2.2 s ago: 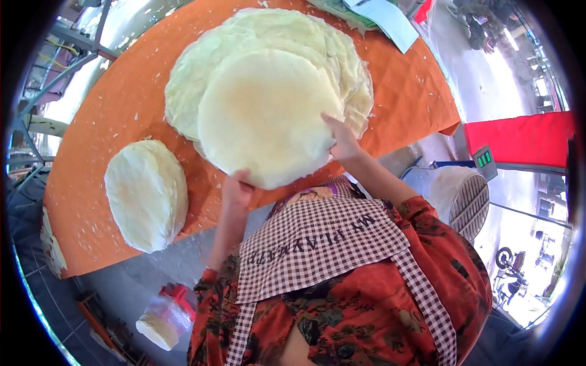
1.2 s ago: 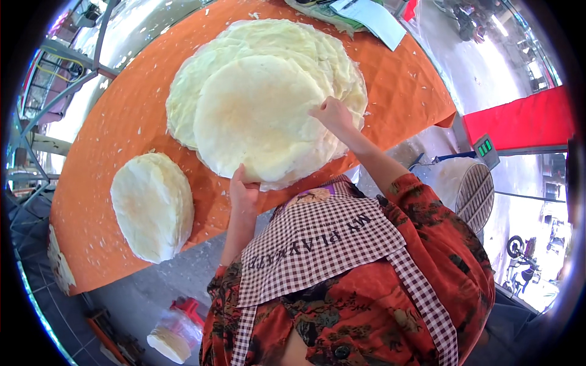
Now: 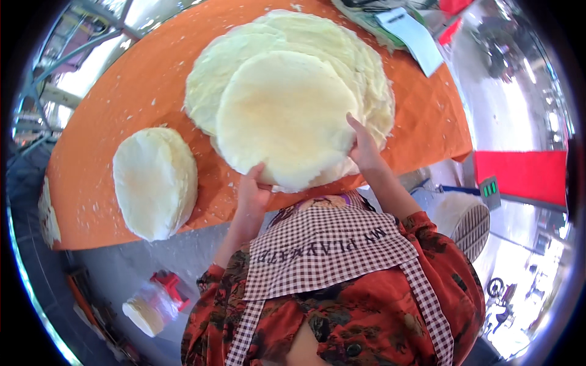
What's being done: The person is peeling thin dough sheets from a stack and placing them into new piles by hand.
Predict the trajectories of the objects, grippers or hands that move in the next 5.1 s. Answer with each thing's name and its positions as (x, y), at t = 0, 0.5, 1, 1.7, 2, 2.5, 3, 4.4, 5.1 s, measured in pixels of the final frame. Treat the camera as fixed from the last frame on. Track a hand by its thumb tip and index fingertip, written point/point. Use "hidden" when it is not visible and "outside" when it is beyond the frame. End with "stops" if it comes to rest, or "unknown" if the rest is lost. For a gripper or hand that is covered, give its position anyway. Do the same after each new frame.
bunch of round pale dough sheets: (285, 117) (283, 118) (237, 121) (149, 187) stops
bunch of round pale dough sheets: hidden hidden hidden (220, 130) (220, 130) (220, 130) (254, 117) (262, 123) (263, 126)
left hand: (259, 163)/(258, 155) (229, 152)/(241, 145) (186, 153)/(190, 133) (165, 230)/(158, 225) (165, 230)/(163, 228) (143, 232)/(146, 225) (216, 184)/(221, 178) (264, 164)/(261, 145) (271, 164)/(269, 157)
right hand: (348, 117)/(337, 117) (346, 125)/(341, 114) (302, 93)/(301, 52) (167, 135)/(163, 128) (162, 135)/(161, 125) (171, 137)/(179, 128) (289, 162)/(285, 141) (287, 172)/(281, 144) (293, 113)/(297, 111)

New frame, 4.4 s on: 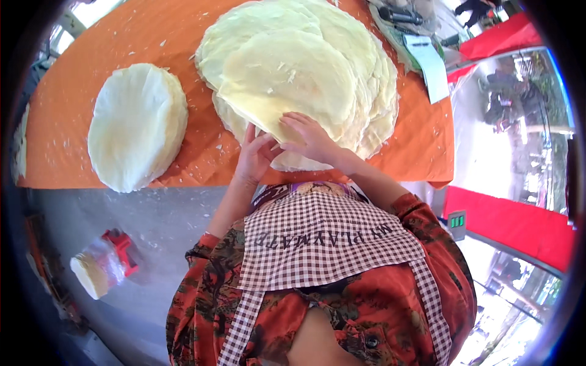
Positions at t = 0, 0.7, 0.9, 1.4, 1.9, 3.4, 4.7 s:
bunch of round pale dough sheets: (287, 87) (279, 93) (288, 99) (288, 92) (275, 99) (310, 108) (302, 106)
left hand: (264, 133)/(263, 115) (264, 138)/(262, 131) (261, 137)/(259, 133) (267, 141)/(265, 132) (272, 140)/(270, 132) (280, 152)/(282, 142) (296, 148)/(281, 133)
right hand: (283, 148)/(284, 120) (303, 93)/(307, 93) outside (306, 113)/(304, 114) (285, 145)/(288, 139) (330, 145)/(328, 145) (330, 91)/(330, 80)

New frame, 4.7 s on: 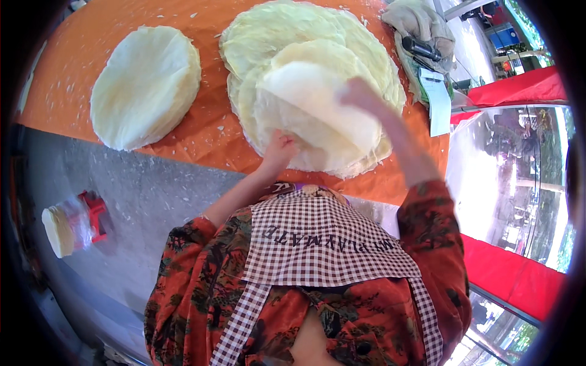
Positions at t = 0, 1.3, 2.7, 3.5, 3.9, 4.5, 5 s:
bunch of round pale dough sheets: (316, 105) (320, 104) (318, 105) (326, 100) (347, 60) (303, 99) (305, 98)
left hand: (296, 148)/(284, 130) (277, 147)/(277, 138) (270, 146)/(258, 135) (280, 139)/(287, 132) (263, 112)/(267, 107) (262, 112)/(261, 108) (257, 120)/(255, 110)
right hand: (342, 101)/(344, 92) (323, 147)/(321, 144) (386, 74)/(385, 69) (321, 154)/(323, 137) (418, 42)/(415, 33) (355, 104)/(366, 105) (364, 92)/(353, 91)

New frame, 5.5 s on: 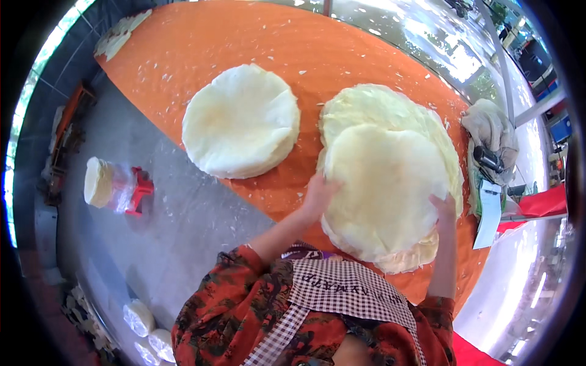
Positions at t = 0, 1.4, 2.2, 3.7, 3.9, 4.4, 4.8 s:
bunch of round pale dough sheets: (385, 190) (245, 119) stops
bunch of round pale dough sheets: hidden (371, 197) (389, 199) (368, 184) stops
left hand: (341, 181)/(341, 168) (259, 169)/(267, 165) (379, 169)/(379, 160) (334, 207)/(339, 190) (332, 207)/(336, 192) (327, 207)/(329, 201) (330, 223)/(336, 202)
right hand: (432, 196)/(434, 183) (356, 210)/(365, 200) (402, 242)/(413, 231) (338, 221)/(353, 204) (342, 218)/(348, 208) (494, 126)/(496, 129) (387, 199)/(381, 196)

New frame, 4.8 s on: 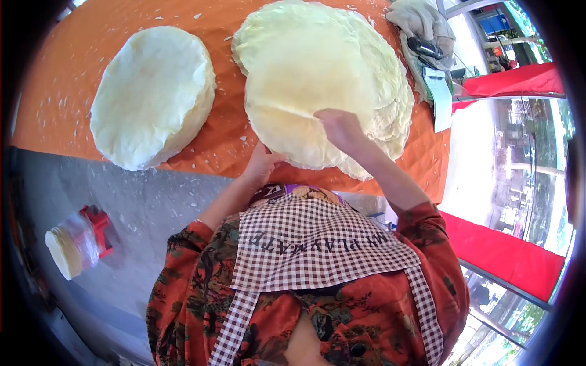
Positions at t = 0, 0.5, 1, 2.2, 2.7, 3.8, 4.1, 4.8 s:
bunch of round pale dough sheets: (309, 102) (306, 99) (306, 94) (303, 98) (324, 88) (305, 96) (301, 97) (309, 102)
left hand: (286, 155)/(281, 130) (287, 155)/(283, 129) (285, 138)/(285, 130) (285, 143)/(287, 133) (274, 109)/(245, 88) (260, 124)/(258, 114) (258, 121)/(260, 118) (259, 112)/(247, 101)
right hand: (335, 107)/(327, 106) (313, 150)/(308, 137) (300, 155)/(303, 132) (323, 134)/(323, 132) (391, 91)/(383, 82) (358, 135)/(345, 132) (357, 102)/(347, 101) (362, 115)/(356, 110)

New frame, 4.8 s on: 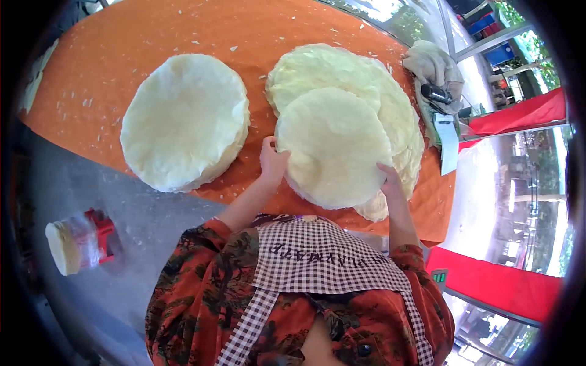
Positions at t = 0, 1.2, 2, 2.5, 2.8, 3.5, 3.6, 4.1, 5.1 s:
bunch of round pale dough sheets: (332, 147) (280, 96) (183, 119) stops
bunch of round pale dough sheets: (320, 75) (320, 75) (320, 75) (320, 94) (314, 91) (357, 135) (358, 136) (359, 134) (362, 149)
left hand: (287, 152)/(276, 140) (189, 82)/(195, 78) (127, 147)/(119, 144) (269, 180)/(271, 176) (267, 184)/(268, 180) (305, 133)/(320, 141) (311, 131)/(322, 138) (325, 135)/(333, 136) (318, 159)/(322, 154)
right hand: (378, 163)/(373, 157) (371, 107)/(374, 86) (264, 119)/(267, 111) (364, 118)/(377, 117) (360, 100)/(358, 102) (386, 171)/(382, 166) (380, 177)/(380, 176) (347, 181)/(357, 159) (353, 200)/(352, 185)

